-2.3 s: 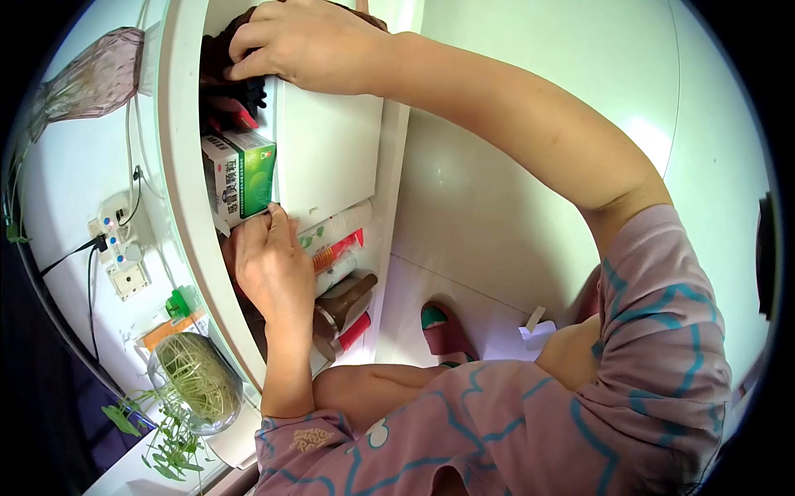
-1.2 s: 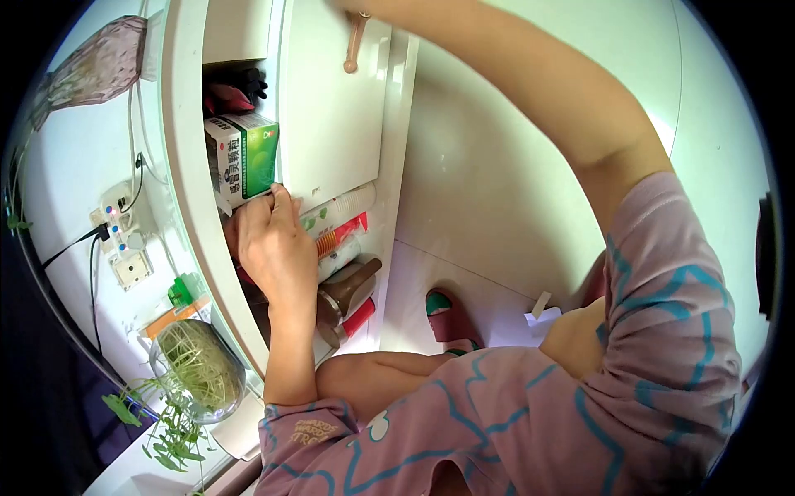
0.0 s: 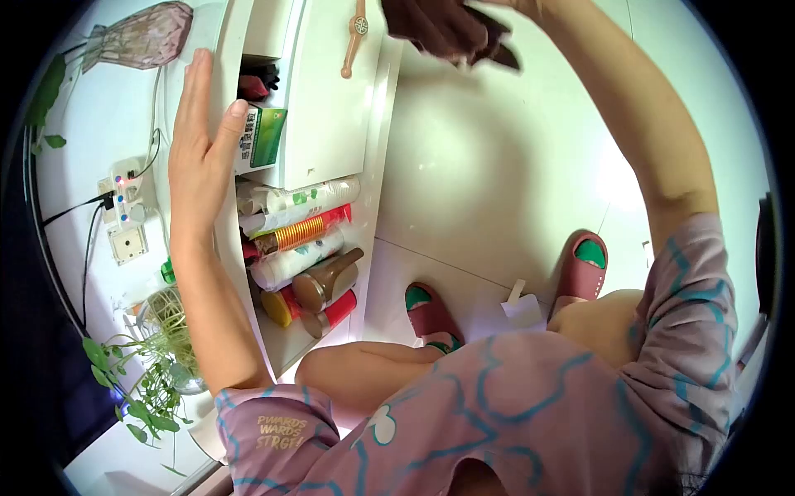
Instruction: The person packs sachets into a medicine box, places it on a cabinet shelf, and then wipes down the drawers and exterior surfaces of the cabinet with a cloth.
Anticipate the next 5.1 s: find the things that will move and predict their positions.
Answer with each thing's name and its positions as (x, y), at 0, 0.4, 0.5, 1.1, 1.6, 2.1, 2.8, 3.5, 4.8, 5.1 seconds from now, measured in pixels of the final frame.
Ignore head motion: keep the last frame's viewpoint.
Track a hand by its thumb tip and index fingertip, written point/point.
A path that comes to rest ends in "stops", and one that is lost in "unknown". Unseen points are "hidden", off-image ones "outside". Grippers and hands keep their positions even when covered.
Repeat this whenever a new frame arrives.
dark brown cleaning cloth: hidden outside outside (388, 70) (391, 3) (379, 117) (365, 157) (396, 151) (390, 157) (348, 179)

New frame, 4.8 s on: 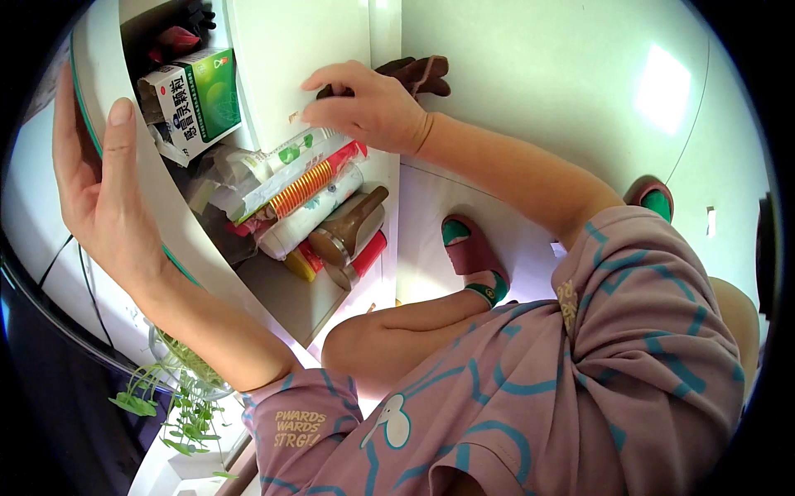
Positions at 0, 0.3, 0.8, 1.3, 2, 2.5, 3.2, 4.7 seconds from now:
dark brown cleaning cloth: (407, 77) (350, 115) (359, 119) (384, 82) (331, 118) (334, 105) (348, 91) (341, 115)
right hand: (328, 121)/(306, 118) (320, 102)/(318, 83) (316, 108)/(306, 88) (345, 87)/(341, 76) (294, 115)/(314, 91) (301, 102)/(325, 79) (321, 93)/(338, 74) (306, 108)/(327, 89)

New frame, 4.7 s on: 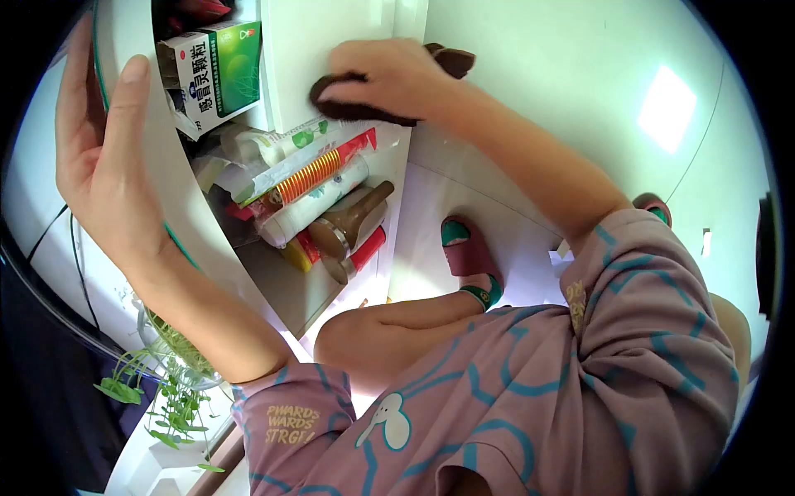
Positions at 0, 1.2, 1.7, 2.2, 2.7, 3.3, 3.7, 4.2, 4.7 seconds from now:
dark brown cleaning cloth: (360, 104) (375, 89) (352, 87) (359, 90) (374, 96) (363, 111) (359, 117) (390, 94) (376, 113)
right hand: (326, 93)/(348, 76) (326, 47)/(356, 40) (320, 87)/(334, 74) (329, 89)/(344, 76) (309, 111)/(323, 96) (315, 107)/(330, 94) (322, 100)/(331, 88) (337, 84)/(349, 75) (299, 127)/(312, 113)

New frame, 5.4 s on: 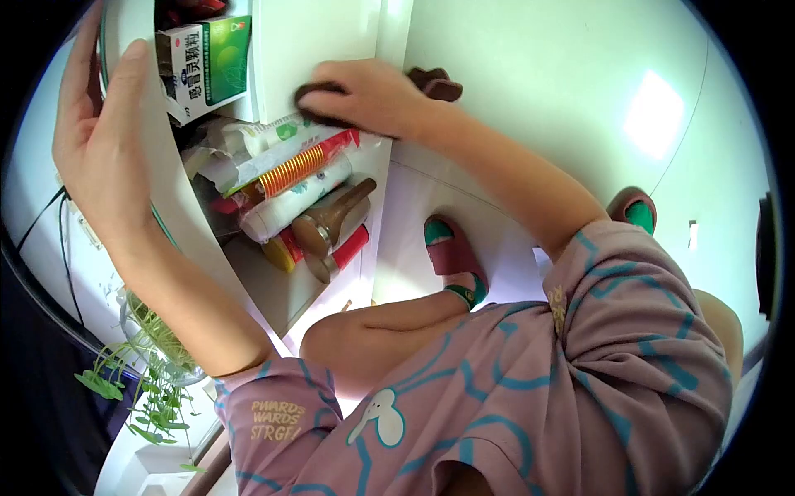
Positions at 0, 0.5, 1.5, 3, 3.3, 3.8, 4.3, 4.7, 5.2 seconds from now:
dark brown cleaning cloth: (366, 102) (426, 66) (434, 99) (417, 114) (421, 110) (399, 41) outside (348, 14) outside
left hand: (135, 42)/(101, 24) (139, 37)/(105, 18) (122, 72)/(93, 67) (358, 248)/(315, 171) (150, 90)/(107, 50) unknown
right hand: (309, 102)/(319, 90) (381, 52)/(400, 48) (376, 122)/(387, 116) (376, 171)/(353, 175) (380, 170)/(365, 171) (337, 96)/(319, 65) outside (305, 30)/outside outside

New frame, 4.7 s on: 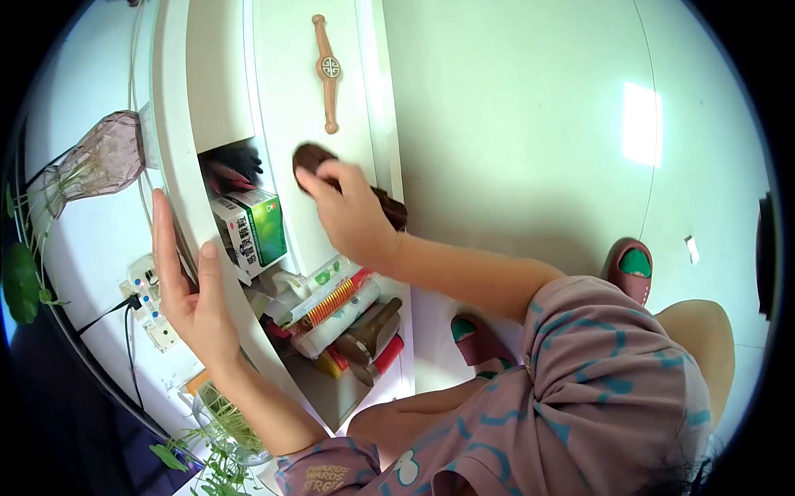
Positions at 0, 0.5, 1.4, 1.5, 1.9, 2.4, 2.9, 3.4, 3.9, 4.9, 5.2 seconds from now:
dark brown cleaning cloth: (348, 186) (376, 52) (361, 136) (372, 202) (357, 83) (375, 20) (400, 23) (401, 36) outside outside (359, 10)
right hand: (320, 202)/(301, 176) (301, 66)/(308, 56) (292, 195)/(276, 186) (334, 239)/(318, 218) (352, 57)/(340, 56) (330, 1)/(327, 1) (352, 21)/(329, 6) (359, 35)/(334, 20) (296, 9)/(269, 0) outside (299, 21)/(263, 16)

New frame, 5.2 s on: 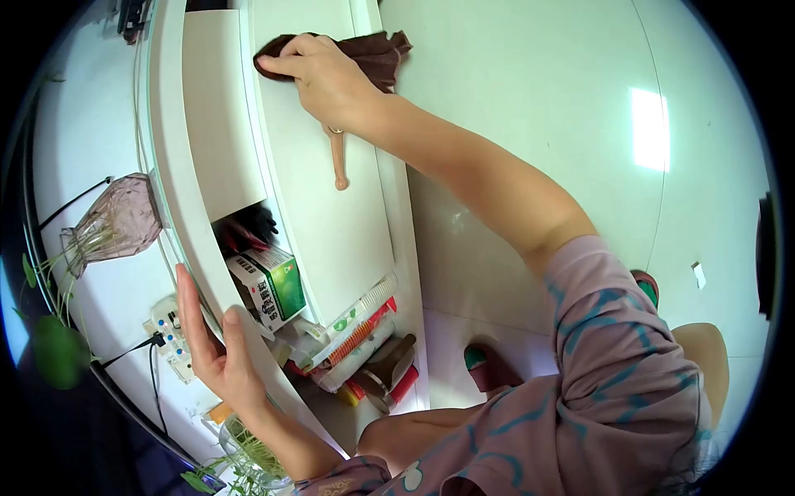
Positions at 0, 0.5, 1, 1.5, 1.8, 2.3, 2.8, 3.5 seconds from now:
dark brown cleaning cloth: (360, 58) (345, 67) outside (344, 69) outside (397, 115) (350, 29) (412, 203)
left hand: (224, 310)/(179, 272) (230, 314)/(189, 278) (235, 315)/(194, 280) (248, 306)/(179, 269) (243, 315)/(182, 276) (242, 311)/(177, 277) (242, 307)/(177, 275) (235, 310)/(185, 264)
right hand: (300, 74)/(263, 70) (277, 121)/(254, 118) outside (269, 132)/(249, 101) (239, 1)/outside (366, 147)/(354, 112) (355, 5)/outside (406, 226)/(397, 217)

